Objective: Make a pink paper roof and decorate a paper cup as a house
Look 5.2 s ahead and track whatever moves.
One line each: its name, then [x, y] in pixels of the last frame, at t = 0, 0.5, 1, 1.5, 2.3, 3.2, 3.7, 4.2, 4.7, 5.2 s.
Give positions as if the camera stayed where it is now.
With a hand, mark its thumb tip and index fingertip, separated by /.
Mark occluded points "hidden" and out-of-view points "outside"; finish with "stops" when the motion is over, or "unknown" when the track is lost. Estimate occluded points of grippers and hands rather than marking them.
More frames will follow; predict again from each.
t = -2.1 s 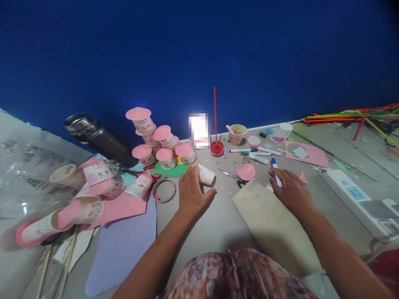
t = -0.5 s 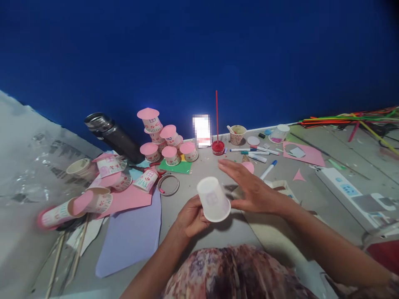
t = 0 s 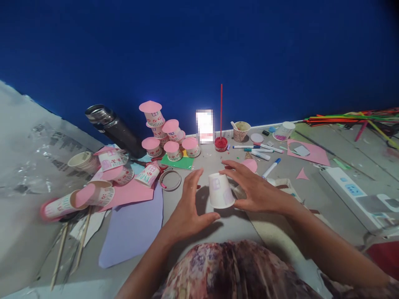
white paper cup: [221, 191] [221, 196] [204, 177] [207, 180] [203, 183] [207, 173] [205, 172] stops
white marker with green cap: [258, 150] [258, 150] [258, 150] [258, 147] [236, 204] [247, 168] [248, 166] [234, 178] [233, 180] [237, 175]
left hand: [217, 211]/[203, 170] [211, 207]/[217, 178] [199, 185]/[203, 171] [204, 192]/[208, 176] [221, 218]/[214, 231] [205, 188]/[208, 167] [208, 187]/[200, 164] [207, 190]/[201, 166] stops
right hand: [232, 202]/[218, 175] [228, 211]/[216, 178] [265, 149]/[262, 151] [269, 149]/[267, 149] [226, 206]/[225, 220] [245, 163]/[244, 170] [244, 163]/[241, 169] [231, 179]/[230, 180] [229, 181]/[228, 182] [233, 176]/[232, 177]

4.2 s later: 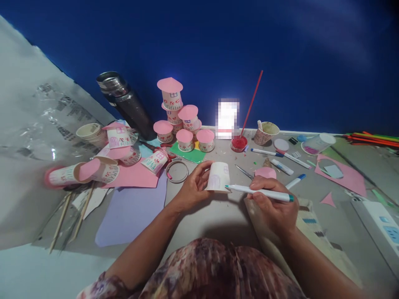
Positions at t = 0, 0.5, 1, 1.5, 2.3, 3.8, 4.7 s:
white paper cup: [218, 178] [219, 179] [221, 178] [222, 179] [221, 180] [223, 186] [223, 187]
white marker with green cap: [261, 194] [258, 195] [263, 190] [264, 189] [268, 193] [269, 198] [265, 200]
left hand: [218, 194]/[214, 164] [219, 196]/[215, 166] [220, 194]/[215, 165] [221, 197]/[215, 165] [220, 201]/[213, 165] [217, 206]/[216, 169] [219, 206]/[217, 171]
right hand: [252, 191]/[250, 191] [248, 192]/[246, 192] [254, 187]/[251, 188] [257, 188]/[253, 187] [262, 188]/[255, 189] [260, 195]/[253, 194] [257, 197]/[249, 196]

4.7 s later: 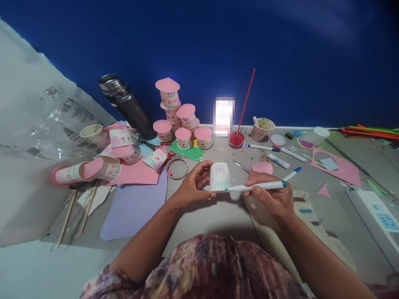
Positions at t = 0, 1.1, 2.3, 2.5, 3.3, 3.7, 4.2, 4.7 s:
white marker with green cap: [257, 187] [260, 186] [261, 183] [264, 175] [238, 173] [261, 182] [253, 189] [252, 189]
right hand: [251, 186]/[244, 186] [253, 186]/[248, 185] [255, 181]/[249, 182] [258, 175]/[251, 173] [227, 201]/[230, 166] [247, 185]/[242, 177] [245, 190]/[241, 191] [244, 190]/[241, 193]

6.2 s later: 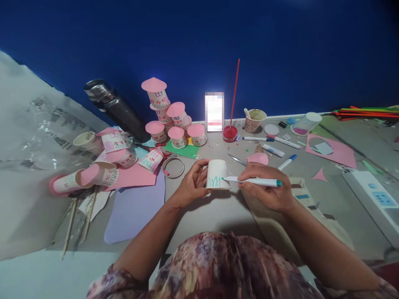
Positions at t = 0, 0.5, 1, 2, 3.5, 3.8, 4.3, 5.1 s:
white paper cup: [218, 174] [217, 174] [218, 174] [214, 172] [218, 180] [218, 185] [221, 177] [211, 180]
white marker with green cap: [252, 181] [257, 184] [257, 176] [261, 177] [235, 167] [230, 170] [236, 164] [241, 193]
left hand: [215, 193]/[212, 164] [215, 191]/[212, 162] [215, 191]/[213, 161] [212, 190]/[214, 161] [219, 191]/[214, 163] [222, 196]/[215, 162] [220, 194]/[215, 164] [215, 187]/[214, 167]
right hand: [244, 183]/[241, 183] [245, 183]/[242, 186] [247, 179]/[244, 181] [252, 179]/[246, 179] [227, 193]/[225, 160] [227, 195]/[222, 166] [236, 189]/[232, 155] [232, 191]/[227, 194]

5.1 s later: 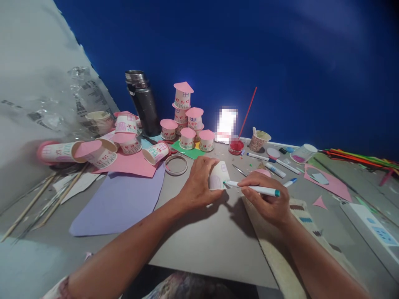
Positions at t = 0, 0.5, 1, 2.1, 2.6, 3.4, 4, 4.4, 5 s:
white paper cup: [219, 177] [220, 179] [216, 168] [222, 178] [222, 178] [222, 178] [220, 171] [220, 165] [219, 167]
white marker with green cap: [254, 189] [258, 185] [260, 169] [244, 183] [232, 188] [233, 184] [260, 159] [253, 159] [253, 159]
left hand: [219, 189]/[223, 165] [220, 191]/[225, 168] [210, 178]/[218, 157] [206, 198]/[203, 192] [213, 202]/[213, 198] [217, 196]/[216, 197] [216, 188]/[225, 168] [213, 173]/[226, 158] [207, 176]/[225, 159]
right hand: [243, 186]/[238, 189] [249, 182]/[245, 187] [253, 166]/[249, 165] [241, 183]/[238, 184] [229, 192]/[228, 191] [233, 186]/[233, 182] [261, 165]/[257, 160] [265, 164]/[261, 155] [287, 168]/[283, 169]

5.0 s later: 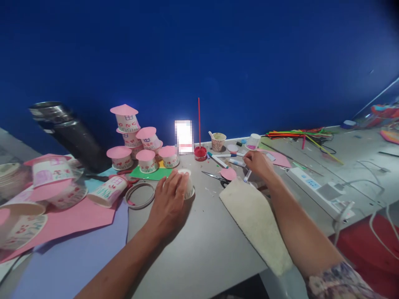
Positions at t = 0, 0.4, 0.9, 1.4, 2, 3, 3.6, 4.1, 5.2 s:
red paintbrush: [199, 125] [199, 125] [199, 125] [199, 125] [199, 125] [199, 125] [199, 125] [199, 125] [215, 130]
right hand: [246, 159]/[244, 161] [251, 162]/[251, 164] [245, 167]/[250, 165] [250, 166]/[251, 161] [245, 161]/[248, 164] [243, 146]/[243, 150] [215, 137]/[219, 142] [198, 167]/[198, 175] [205, 133]/[209, 136]

